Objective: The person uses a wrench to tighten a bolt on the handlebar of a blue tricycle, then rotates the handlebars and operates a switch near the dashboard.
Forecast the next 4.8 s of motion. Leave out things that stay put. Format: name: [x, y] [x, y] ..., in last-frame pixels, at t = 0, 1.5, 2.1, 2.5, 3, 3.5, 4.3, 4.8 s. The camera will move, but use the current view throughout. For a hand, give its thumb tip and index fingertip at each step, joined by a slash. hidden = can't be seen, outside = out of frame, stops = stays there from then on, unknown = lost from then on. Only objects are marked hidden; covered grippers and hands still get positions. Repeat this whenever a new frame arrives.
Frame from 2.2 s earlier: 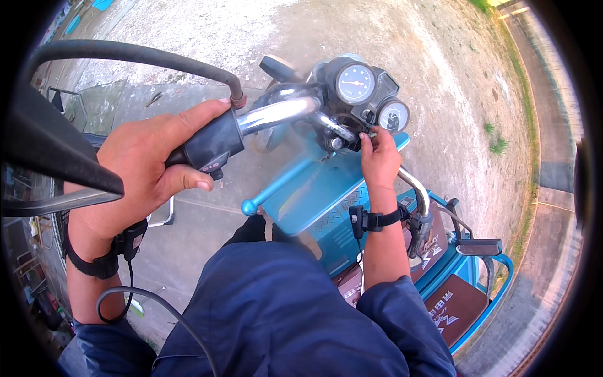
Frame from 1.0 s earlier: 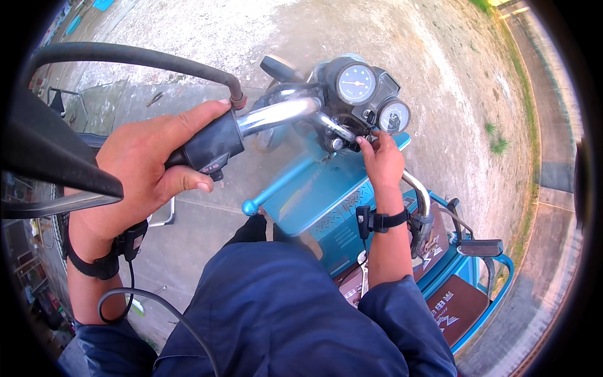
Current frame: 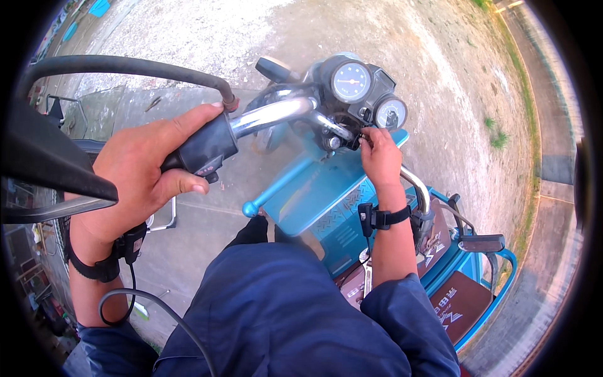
chrome tricycle handlebar with black grips and mirrors: [333, 127] [340, 129] [350, 130] [341, 128] [323, 119] [349, 132] [354, 133] [354, 132]
small steel bolt: hidden hidden hidden hidden [379, 285] [381, 279] [356, 151] [356, 149]
left hand: [203, 196]/[212, 106] [210, 201]/[211, 105] [201, 195]/[210, 110] [179, 170]/[167, 97] [158, 144]/[155, 77] [197, 174]/[180, 92] [201, 191]/[185, 102] [203, 197]/[185, 104]
right hand: [358, 137]/[368, 132] [360, 138]/[368, 137] [358, 134]/[366, 138] [335, 220]/[339, 216] [373, 284]/[377, 284] [378, 278]/[380, 281] [355, 160]/[361, 153] [354, 156]/[359, 150]

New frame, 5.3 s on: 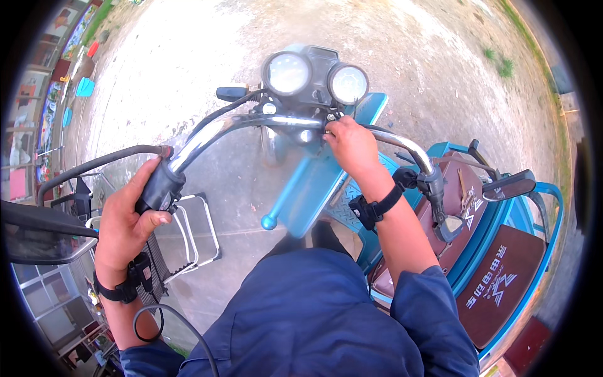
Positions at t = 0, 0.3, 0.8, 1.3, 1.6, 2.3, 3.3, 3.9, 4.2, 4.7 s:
chrome tricycle handlebar with black grips and mirrors: [301, 123] [296, 122] [295, 123] [279, 130] [258, 139] [255, 141] [255, 137] [246, 136] [238, 141] [237, 147]
small steel bolt: [329, 132] [329, 134] [334, 132] [335, 131] [335, 129] [339, 128] [338, 126] [343, 125] [343, 125] [340, 121]
left hand: [177, 224]/[151, 161] [177, 227]/[155, 162] [178, 226]/[155, 161] [179, 221]/[158, 156] [184, 221]/[163, 153] [180, 221]/[162, 159] [172, 228]/[153, 166] stops
right hand: [327, 139]/[330, 131] [330, 140]/[331, 129] [333, 137]/[335, 128] [335, 134]/[340, 128] [337, 133]/[339, 126] [338, 132]/[343, 127] [337, 132]/[343, 123] [341, 129]/[345, 125] [343, 129]/[352, 128] [335, 122]/[352, 130]

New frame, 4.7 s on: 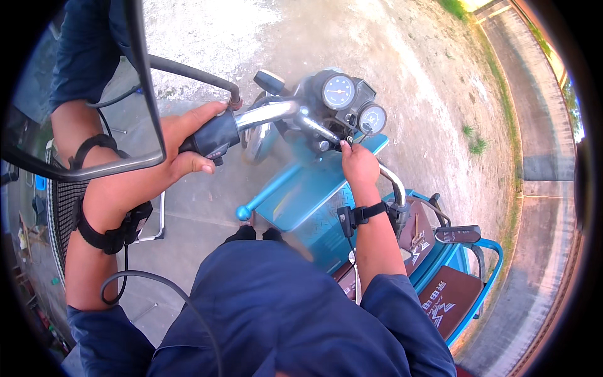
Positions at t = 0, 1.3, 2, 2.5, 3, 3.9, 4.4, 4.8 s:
left hand: [209, 171]/[222, 103] [210, 171]/[223, 102] [208, 170]/[218, 103] [208, 176]/[217, 105] [210, 180]/[216, 106] [206, 178]/[215, 107] [205, 179]/[214, 107] [199, 179]/[212, 108]

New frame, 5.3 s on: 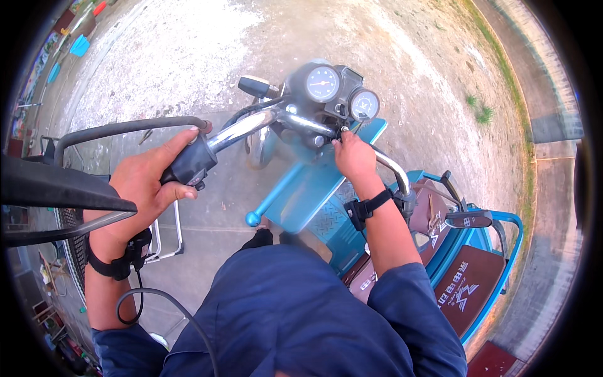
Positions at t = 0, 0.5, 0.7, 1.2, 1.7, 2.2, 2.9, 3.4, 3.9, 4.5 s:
chrome tricycle handlebar with black grips and mirrors: [312, 125] [313, 125] [313, 125] [315, 127] [314, 127] [312, 126] [302, 115] [289, 114] [309, 125] [308, 125]
small dark metal socket wrench: hidden hidden hidden hidden hidden hidden [390, 284] [399, 272] [381, 272] [334, 130]
left hand: [194, 201]/[187, 129] [188, 200]/[190, 137] [192, 209]/[193, 148] [199, 222]/[200, 172] [199, 221]/[196, 182] [198, 221]/[195, 181] [169, 195]/[167, 159] [167, 203]/[148, 166] [192, 213]/[175, 174] [201, 212]/[189, 172]
right hand: [334, 140]/[345, 141] [334, 137]/[344, 140] [335, 140]/[345, 145] [334, 142]/[343, 145] [333, 141]/[341, 150] [356, 205]/[359, 205] [388, 283]/[389, 285] [398, 272]/[405, 270] [378, 274]/[384, 270] [331, 136]/[339, 127]

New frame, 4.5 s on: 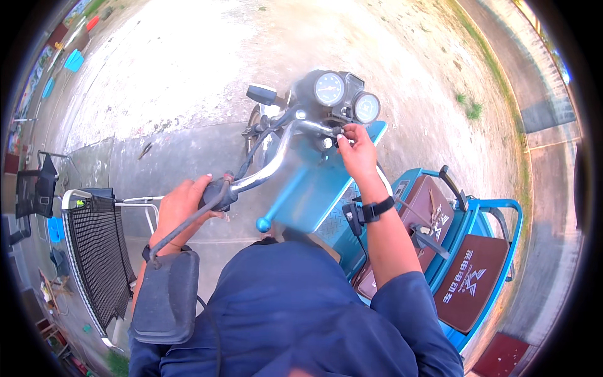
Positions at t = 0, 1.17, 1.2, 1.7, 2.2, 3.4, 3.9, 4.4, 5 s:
small dark metal socket wrench: [340, 133] [333, 124] stops
right hand: [338, 139]/[344, 130] [332, 129]/[336, 124] [332, 129]/[336, 124] [334, 126]/[338, 125] [331, 119]/[340, 124] [331, 124]/[339, 124] [333, 126]/[338, 123] stops

